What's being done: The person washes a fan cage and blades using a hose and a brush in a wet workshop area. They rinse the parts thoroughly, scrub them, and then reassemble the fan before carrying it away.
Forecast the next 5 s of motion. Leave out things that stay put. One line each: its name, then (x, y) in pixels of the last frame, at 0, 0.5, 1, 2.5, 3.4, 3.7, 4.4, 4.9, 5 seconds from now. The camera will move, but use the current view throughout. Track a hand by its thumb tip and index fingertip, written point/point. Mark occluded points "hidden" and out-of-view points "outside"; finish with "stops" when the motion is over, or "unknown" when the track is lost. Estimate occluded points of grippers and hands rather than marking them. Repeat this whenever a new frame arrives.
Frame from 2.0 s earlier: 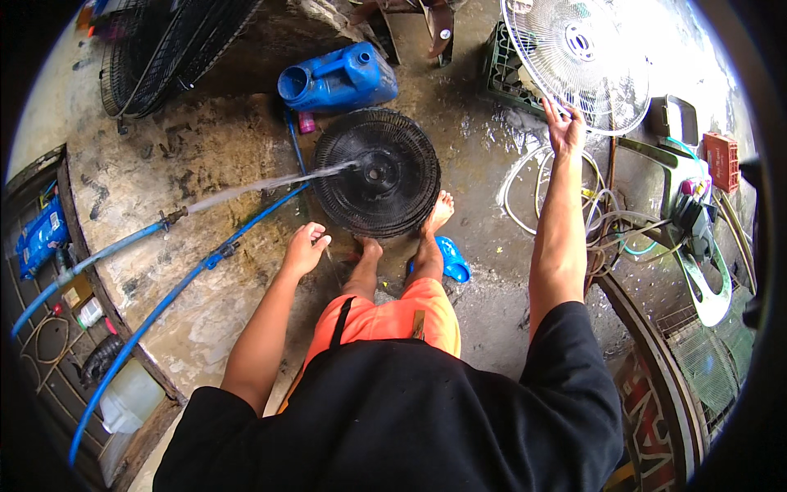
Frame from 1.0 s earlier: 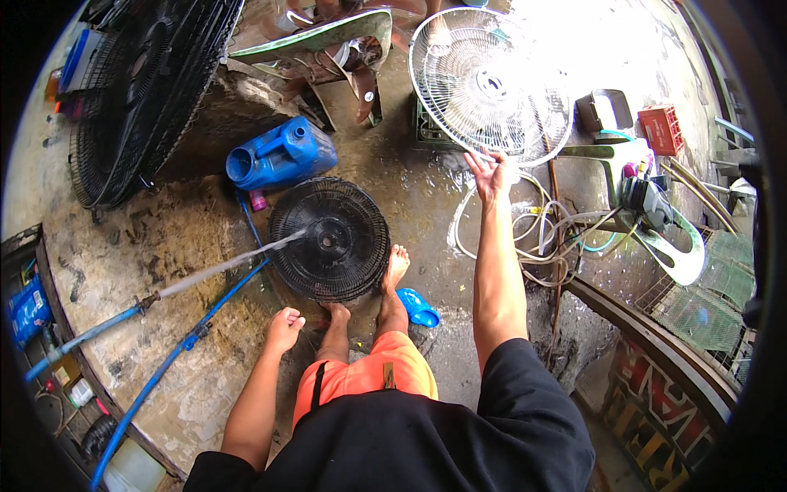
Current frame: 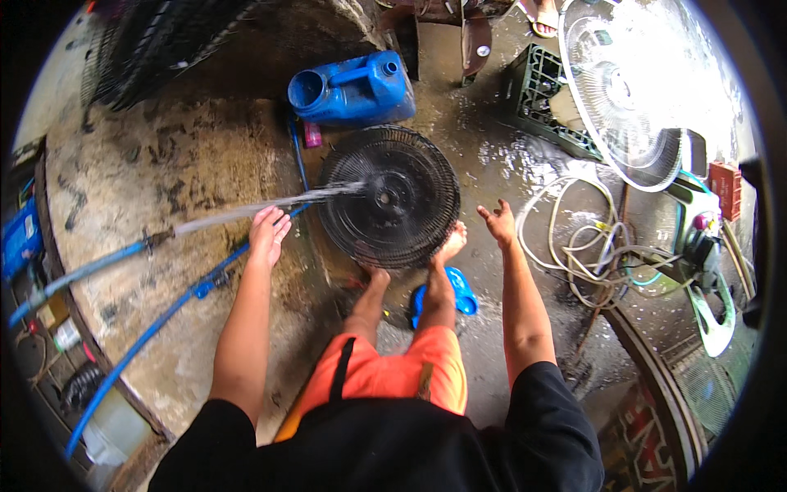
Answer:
black wire fan grille: (389, 197) (379, 198) (307, 186) (274, 228) (272, 198) (290, 193) (309, 189) (355, 205) (358, 215)
left hand: (276, 208)/(275, 205) (265, 213)/(264, 206) (338, 233)/(328, 229) (237, 196)/(234, 189) (226, 193)/(228, 191) (233, 188)/(234, 184) (237, 243)/(252, 235) (304, 253)/(297, 240) (301, 271)/(294, 255)
right hand: (478, 207)/(502, 198) (450, 211)/(459, 205) (316, 187)/(332, 164) (259, 174)/(269, 170) (244, 218)/(242, 213) (257, 234)/(261, 227) (312, 169)/(317, 166) (392, 267)/(409, 232) (391, 285)/(408, 242)

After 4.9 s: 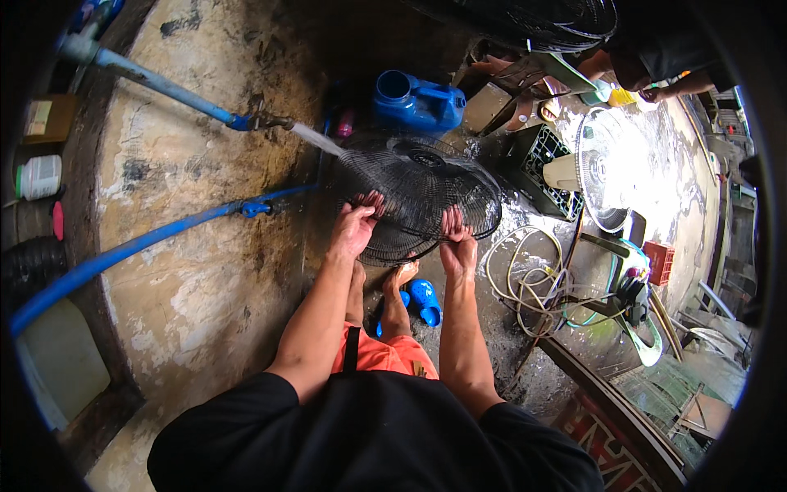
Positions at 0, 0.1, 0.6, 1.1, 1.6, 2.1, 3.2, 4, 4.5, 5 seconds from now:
black wire fan grille: (418, 187) (418, 195) (432, 206) (437, 209) (493, 154) (595, 210) outside stops
black wire fan grille: (408, 215) (408, 215) (408, 215) (408, 215) (408, 215) (408, 215) (408, 215) (398, 208) (404, 202) (396, 180)
left hand: (370, 210)/(365, 197) (363, 225)/(359, 209) (339, 224)/(358, 220) (358, 215)/(369, 211) (449, 120)/(456, 123) (489, 276)/(462, 191) outside (339, 218)/(338, 218) (397, 280)/(395, 262) (394, 197)/(391, 188)
right hand: (450, 238)/(461, 217) (445, 252)/(455, 226) (465, 302)/(484, 272) (494, 302)/(511, 263) (560, 244)/(558, 214) (659, 270)/(666, 267) (556, 348)/(556, 348) (429, 253)/(441, 255) (426, 251)/(440, 247) (431, 195)/(451, 183)

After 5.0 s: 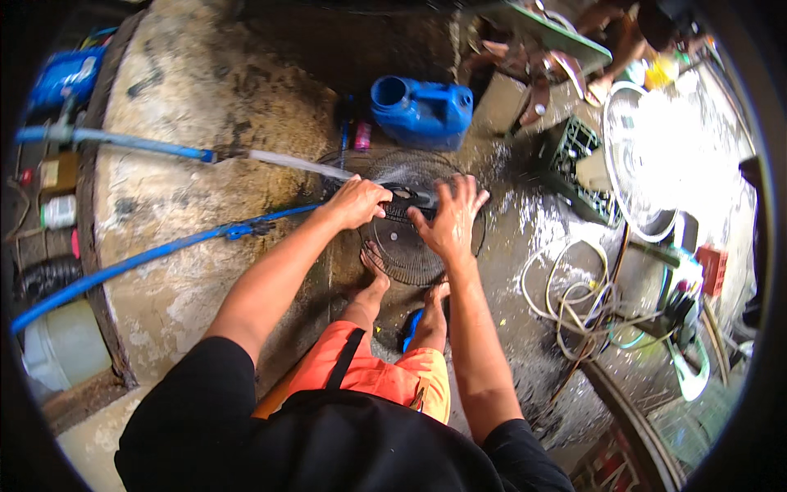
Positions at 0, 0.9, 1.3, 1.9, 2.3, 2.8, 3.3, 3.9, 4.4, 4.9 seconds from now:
black wire fan grille: (387, 194) (369, 187) (351, 191) (360, 199) (356, 196) (352, 184) (403, 172) (398, 154) (336, 174) (424, 263)
metal tap handle: (221, 154) (234, 152) (237, 152) (237, 157) (232, 161) (231, 156) (220, 154) stops
left hand: (383, 213)/(378, 203) (241, 139)/(242, 143) (244, 142)/(246, 146) (244, 147)/(246, 156) (236, 146)/(239, 157) (236, 145)/(238, 152) (271, 304)/(267, 295) (332, 401)/(336, 402) (269, 387)/(270, 383) (278, 246)/(293, 252)
right hand: (416, 208)/(441, 193) (333, 169)/(345, 163) (305, 153)/(317, 144) (330, 148)/(341, 147) (334, 128)/(343, 124) (349, 164)/(356, 156) (380, 137)/(398, 134) (333, 127)/(344, 128) (313, 175)/(317, 172) (408, 309)/(424, 300)

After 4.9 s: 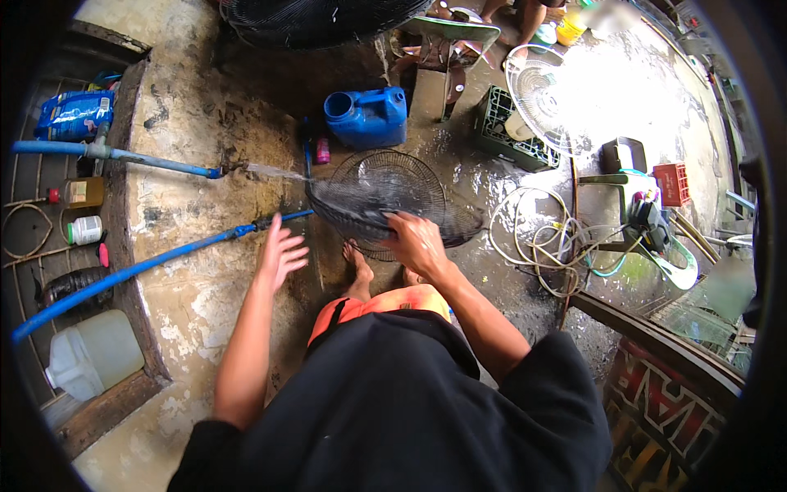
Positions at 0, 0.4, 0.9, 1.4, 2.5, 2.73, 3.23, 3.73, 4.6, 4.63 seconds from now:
black wire fan grille: (391, 212) (511, 259) (533, 55) outside hidden hidden hidden hidden outside outside
black wire fan grille: (386, 178) (386, 178) (386, 178) (386, 178) (386, 178) (385, 212) (384, 188) (348, 200) (337, 175) (335, 174)
left hand: (281, 223)/(290, 237) (439, 257)/(435, 277) (361, 59)/(377, 66) (249, 17)/(231, 31) (337, 220)/(332, 201) (336, 283)/(336, 276) (376, 242)/(374, 227) (325, 181)/(326, 176) (320, 187)/(323, 181) (322, 190)/(326, 184)
right hand: (387, 242)/(397, 232) (491, 303)/(507, 296) (533, 266)/(592, 288) (345, 5)/outside (441, 252)/(452, 263) (424, 256)/(433, 260) (383, 225)/(389, 231) (345, 176)/(355, 171) (297, 134)/(302, 139) (298, 132)/(303, 137)

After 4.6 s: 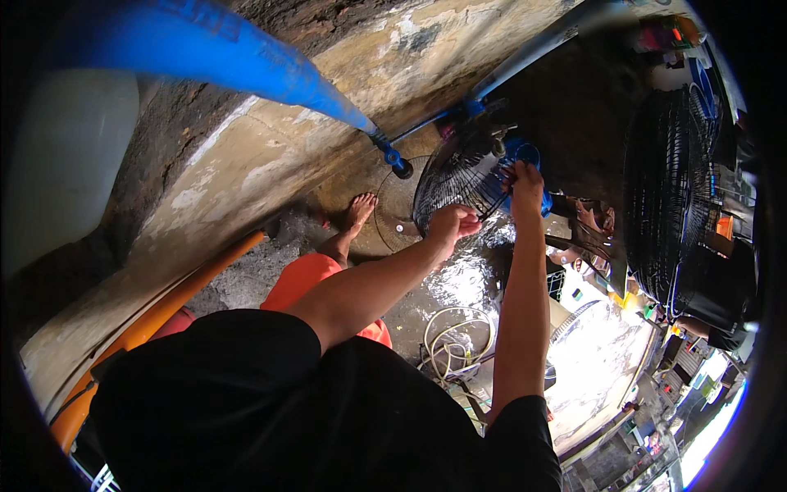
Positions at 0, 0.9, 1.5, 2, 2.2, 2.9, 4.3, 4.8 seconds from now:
black wire fan grille: (461, 184) (492, 226) (444, 183) (444, 173) (439, 184) (496, 333) (686, 189) hidden
left hand: (464, 213)/(472, 214) (464, 168)/(472, 165) (431, 178)/(437, 152) (459, 171)/(474, 145) (442, 180)/(454, 164) (370, 196)/(374, 187) (292, 218)/(291, 219) (502, 244)/(508, 231)
right hand: (517, 161)/(512, 168) (538, 209)/(531, 220) (463, 164)/(473, 153) (455, 148)/(457, 145) (449, 181)/(452, 177) (515, 353)/(515, 354) (685, 277)/(688, 276) (639, 326)/(653, 346)

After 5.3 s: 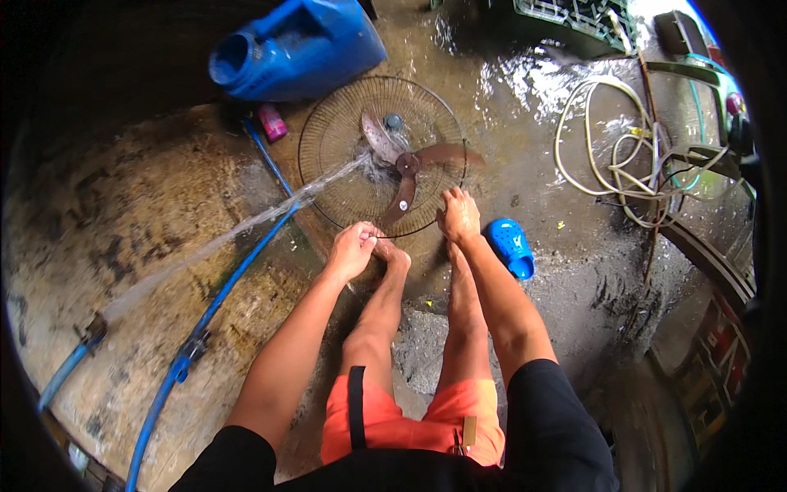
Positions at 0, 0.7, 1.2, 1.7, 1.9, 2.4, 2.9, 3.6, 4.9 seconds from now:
black wire fan grille: (382, 156) (382, 156) (382, 156) (382, 156) (382, 156) (368, 163) (298, 151) (287, 202) hidden
brown three-blade fan propeller: (407, 164) (447, 193) (552, 206) (529, 182) (487, 163) (459, 183) (533, 195) (392, 192) (649, 302)
small round blue fan cap: (392, 123) (392, 123) (392, 123) (446, 132) hidden hidden hidden hidden hidden
metal tap handle: (89, 335) (89, 335) (89, 335) (89, 335) (89, 335) (89, 335) (89, 335) (89, 335) (92, 313)
left hand: (373, 240)/(370, 232) (382, 189)/(376, 180) (394, 167)/(384, 152) (420, 167)/(417, 155) (418, 179)/(412, 172) (424, 240)/(413, 230) (262, 188)/(263, 180) (256, 181)/(253, 177) (114, 319)/(104, 306)
right hand: (445, 214)/(446, 200) (472, 204)/(474, 202) (548, 230)/(549, 222) (515, 193)/(521, 178) (475, 169)/(481, 161) (450, 200)/(449, 183) (530, 201)/(534, 183) (392, 207)/(389, 201) (643, 300)/(651, 263)

